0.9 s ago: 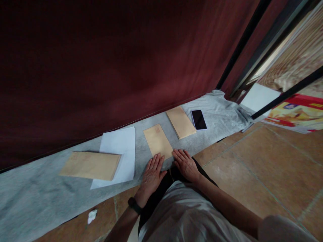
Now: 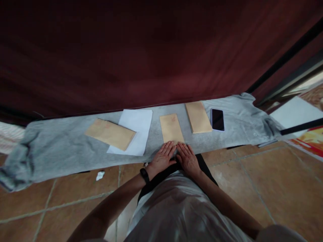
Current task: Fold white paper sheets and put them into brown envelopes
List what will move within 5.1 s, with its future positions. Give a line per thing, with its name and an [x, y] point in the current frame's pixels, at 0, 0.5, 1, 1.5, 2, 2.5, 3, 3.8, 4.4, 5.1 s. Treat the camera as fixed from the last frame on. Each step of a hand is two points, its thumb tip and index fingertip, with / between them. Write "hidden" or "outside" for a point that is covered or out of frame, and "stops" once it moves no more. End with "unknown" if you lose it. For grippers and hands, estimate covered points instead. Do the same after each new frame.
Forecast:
brown envelope: [172, 130] [172, 130] [172, 130] [171, 129] [170, 131] [171, 129] [171, 131] [182, 122] [173, 130] [172, 129]
left hand: [176, 163]/[176, 147] [174, 163]/[175, 147] [171, 160]/[172, 147] [178, 149]/[179, 140] [179, 127]/[178, 119] [177, 144]/[178, 136] [167, 149]/[163, 143] [176, 143]/[175, 141] [173, 145]/[170, 146] [174, 136]/[175, 129]
right hand: [178, 156]/[176, 146] [182, 155]/[179, 146] [176, 157]/[174, 147] [178, 155]/[175, 147] [176, 155]/[173, 146] [175, 155]/[173, 147] [176, 153]/[173, 145] [187, 138]/[183, 143] [180, 146]/[177, 149] [179, 154]/[175, 145]

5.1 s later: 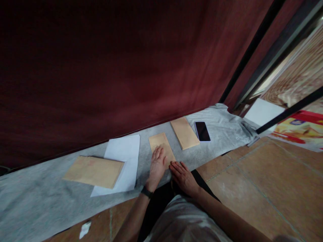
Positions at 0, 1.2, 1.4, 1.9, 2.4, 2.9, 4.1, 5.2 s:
brown envelope: [162, 151] [162, 149] [162, 149] [161, 149] [156, 141] [160, 153] stops
left hand: [166, 157]/[165, 149] [173, 160]/[171, 150] [173, 171]/[172, 160] [166, 173]/[170, 161] [154, 160]/[154, 163] [163, 170]/[164, 172] [170, 148]/[166, 140] [173, 181]/[170, 167]
right hand: [174, 176]/[169, 167] [174, 175]/[169, 166] [175, 175]/[171, 164] [175, 163]/[173, 161] [174, 166]/[170, 159] [175, 177]/[169, 168] stops

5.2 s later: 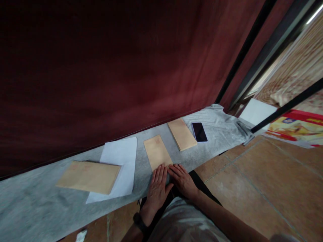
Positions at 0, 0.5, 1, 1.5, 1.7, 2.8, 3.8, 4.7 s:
left hand: [171, 184]/[168, 169] [168, 186]/[165, 171] [164, 186]/[161, 173] [158, 173]/[152, 165] [159, 172]/[155, 167] [165, 174]/[162, 172] [167, 174]/[164, 174] [169, 173]/[168, 169]
right hand: [174, 180]/[167, 170] [174, 177]/[170, 168] [171, 180]/[166, 171] [172, 178]/[166, 170] [173, 178]/[165, 171] [174, 164]/[175, 168] [178, 163]/[176, 168] [173, 165]/[170, 164]

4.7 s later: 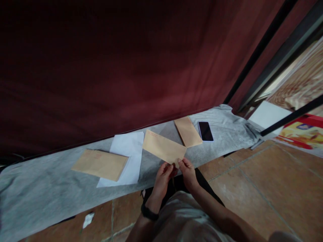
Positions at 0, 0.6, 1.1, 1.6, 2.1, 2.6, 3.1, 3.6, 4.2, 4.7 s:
left hand: [174, 167]/[173, 163] [168, 165]/[166, 166] [164, 165]/[161, 163] [174, 151]/[172, 143] [174, 150]/[173, 142] [175, 171]/[175, 159] [171, 167]/[174, 159] [160, 158]/[159, 160] [176, 172]/[176, 163] [175, 170]/[176, 160]
right hand: [178, 160]/[175, 159] [181, 160]/[181, 159] [180, 169]/[174, 164] [180, 174]/[172, 165] [181, 174]/[173, 165] [183, 172]/[175, 166] [180, 162]/[177, 160] [175, 162]/[172, 161] [177, 159]/[178, 160] [180, 170]/[174, 162]

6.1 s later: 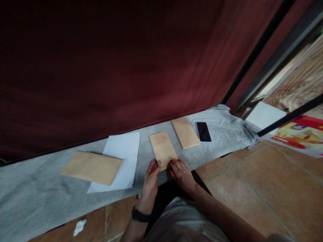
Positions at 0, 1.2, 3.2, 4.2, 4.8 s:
brown envelope: [164, 150] [188, 129] [185, 128] [185, 128] [184, 134]
left hand: [161, 167]/[157, 162] [185, 141]/[182, 142] [184, 144]/[179, 134] [191, 133]/[188, 126] [163, 158]/[157, 147]
right hand: [172, 171]/[167, 164] [200, 145]/[200, 140] [192, 139]/[194, 134] [191, 150]/[190, 141] [193, 151]/[192, 142]

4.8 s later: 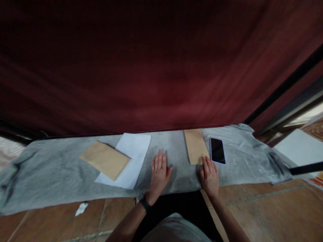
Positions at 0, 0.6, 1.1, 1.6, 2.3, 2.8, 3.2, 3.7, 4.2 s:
white paper sheet: [130, 157] [129, 162] [157, 170] [171, 168] [174, 175] [165, 152] [166, 160] [168, 164] [167, 160]
left hand: [169, 168]/[166, 155] [135, 178]/[140, 173] [171, 185]/[174, 179] [156, 169]/[152, 163] [160, 165]/[161, 166] [150, 156]/[152, 148] [153, 157]/[151, 153] [157, 161]/[155, 152] [165, 164]/[163, 153]
right hand: [202, 169]/[203, 158] [203, 171]/[201, 161] [173, 169]/[169, 166] [181, 165]/[181, 164] [186, 168]/[187, 167] [186, 155]/[183, 152] [181, 156]/[181, 156] [178, 169]/[178, 158] [172, 176]/[172, 165]

